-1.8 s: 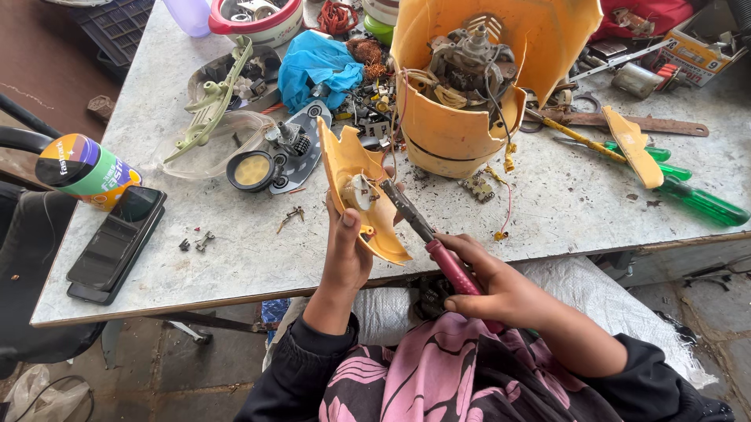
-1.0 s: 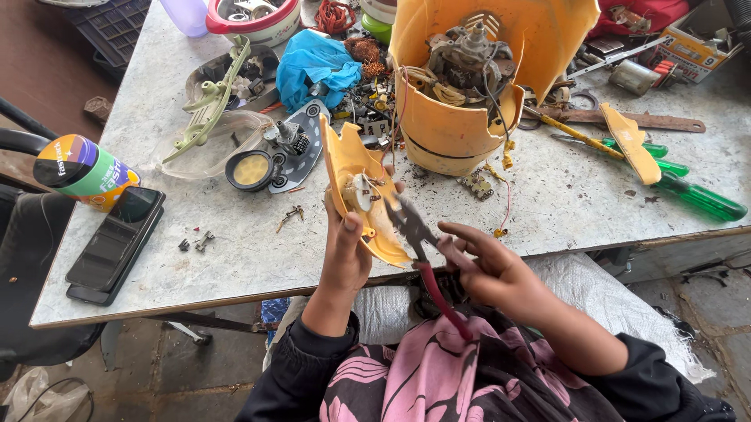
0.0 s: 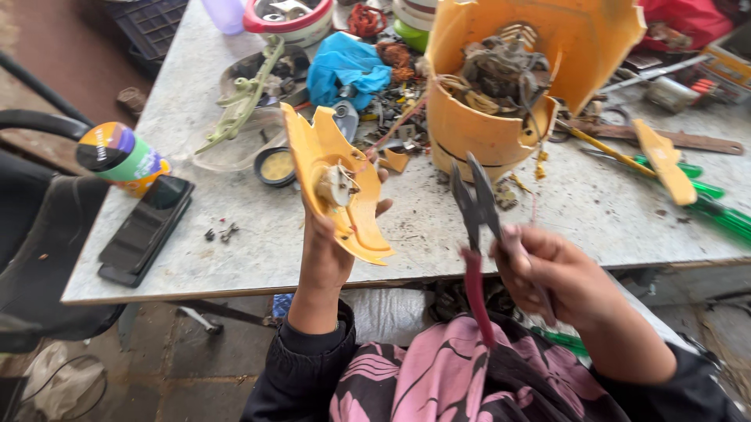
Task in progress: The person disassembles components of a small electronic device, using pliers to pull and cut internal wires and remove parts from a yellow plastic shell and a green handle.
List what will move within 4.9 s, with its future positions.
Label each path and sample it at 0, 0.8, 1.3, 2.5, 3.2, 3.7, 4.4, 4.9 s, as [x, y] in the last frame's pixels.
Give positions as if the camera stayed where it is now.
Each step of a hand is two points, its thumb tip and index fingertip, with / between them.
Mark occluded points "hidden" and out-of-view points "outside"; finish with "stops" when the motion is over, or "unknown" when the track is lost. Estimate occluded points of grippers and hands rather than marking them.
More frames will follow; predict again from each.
broken yellow plastic shell piece with rotary switch: [336, 185] [366, 191] [362, 192] [389, 186] [388, 180] [378, 184] [358, 170] [354, 174]
pliers with pink and red handles: [488, 234] [452, 267] [441, 232] [438, 256] [447, 257] [446, 231] [435, 204] [424, 222]
left hand: [329, 226]/[338, 155] [355, 239]/[363, 146] [351, 245]/[356, 159] [379, 241]/[385, 161] [377, 229]/[380, 163] [370, 210]/[367, 157] [325, 180]/[363, 155] [310, 181]/[350, 139]
right hand: [518, 264]/[497, 257] [497, 319]/[429, 276] [490, 255]/[433, 256] [477, 291]/[451, 297] [452, 285]/[451, 301] [443, 258]/[451, 252] [439, 236]/[444, 229] [434, 252]/[422, 266]

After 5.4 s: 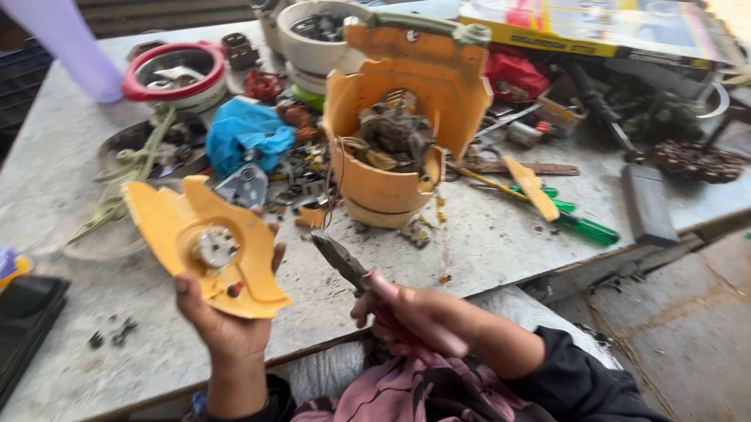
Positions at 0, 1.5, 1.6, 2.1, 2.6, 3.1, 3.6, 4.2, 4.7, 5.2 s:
broken yellow plastic shell piece with rotary switch: [211, 249] [356, 302] [380, 304] [422, 331] [411, 333] [428, 351] [433, 341] [430, 339] [407, 348] [414, 324]
pliers with pink and red handles: [371, 290] [518, 250] stops
left hand: [180, 278]/[211, 212] [338, 369]/[341, 258] [381, 390]/[366, 272] [442, 410]/[405, 308] [415, 366]/[389, 296] [402, 359]/[395, 312] [400, 357]/[394, 324] [400, 347]/[398, 314] [371, 325]/[383, 343] [379, 324]/[393, 338]
right hand: [384, 281]/[357, 317] [494, 269]/[494, 246] [460, 322]/[461, 289] [421, 371]/[432, 331] [419, 368]/[426, 322] [434, 368]/[452, 311] [431, 368]/[443, 340] [435, 362]/[440, 309] [421, 370]/[419, 334] [429, 368]/[431, 304]

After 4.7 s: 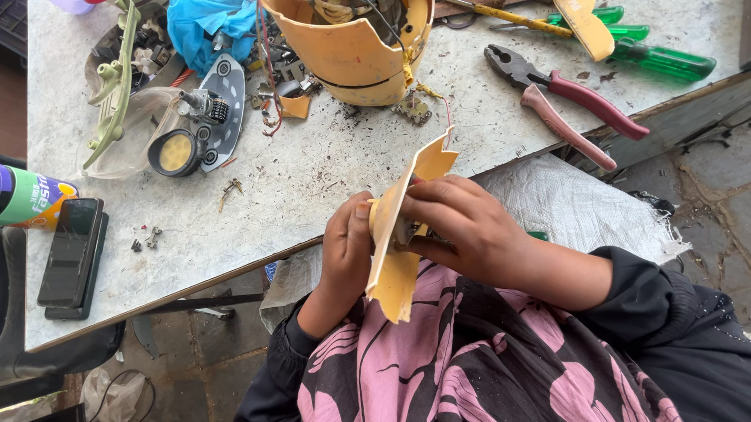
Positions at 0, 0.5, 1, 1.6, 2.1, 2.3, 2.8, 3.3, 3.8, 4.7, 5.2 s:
broken yellow plastic shell piece with rotary switch: [399, 224] [404, 198] [393, 186] [304, 183] [253, 172] [266, 173] [230, 194] [264, 198] [298, 206] [282, 231] [238, 278]
pliers with pink and red handles: [542, 89] [542, 89] [542, 89] [541, 88] [547, 101] [519, 148] [412, 263] [419, 259] [431, 284] [420, 322] [411, 338]
left hand: [360, 204]/[380, 221] [367, 202]/[388, 215] [391, 223]/[378, 167] [286, 251]/[292, 154] [159, 205]/[226, 141] [193, 188]/[236, 141] [162, 218]/[222, 158] [217, 257]/[253, 152] [260, 303]/[283, 159] [242, 357]/[272, 196] [177, 409]/[247, 211]
right hand: [414, 245]/[402, 208] [420, 242]/[413, 175] [414, 228]/[396, 183] [541, 139]/[577, 72] [558, 140]/[569, 99] [569, 172]/[496, 171] [427, 297]/[402, 252] [449, 321]/[422, 249] [477, 307]/[438, 271] [461, 408]/[413, 307] [474, 379]/[404, 316]

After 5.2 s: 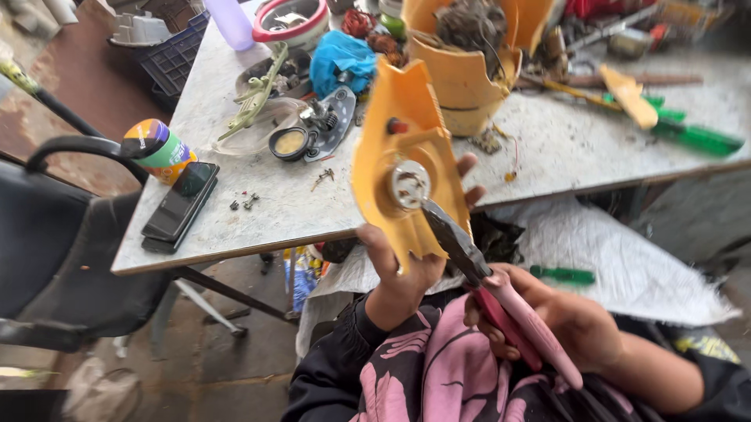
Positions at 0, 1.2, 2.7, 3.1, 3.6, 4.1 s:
broken yellow plastic shell piece with rotary switch: [407, 171] [455, 174] [471, 188] [465, 194] [473, 213] [492, 199]
pliers with pink and red handles: [488, 284] [511, 293] [517, 296] [509, 306] [509, 309] [519, 307]
left hand: [356, 237]/[411, 144] [427, 262]/[435, 156] [432, 218]/[484, 173] [448, 257]/[450, 179] [462, 268]/[458, 191] [447, 223]/[498, 190]
right hand: [544, 309]/[481, 274] [560, 336]/[496, 286] [555, 338]/[473, 301] [545, 349]/[481, 310] [522, 334]/[490, 322] [523, 320]/[488, 319]

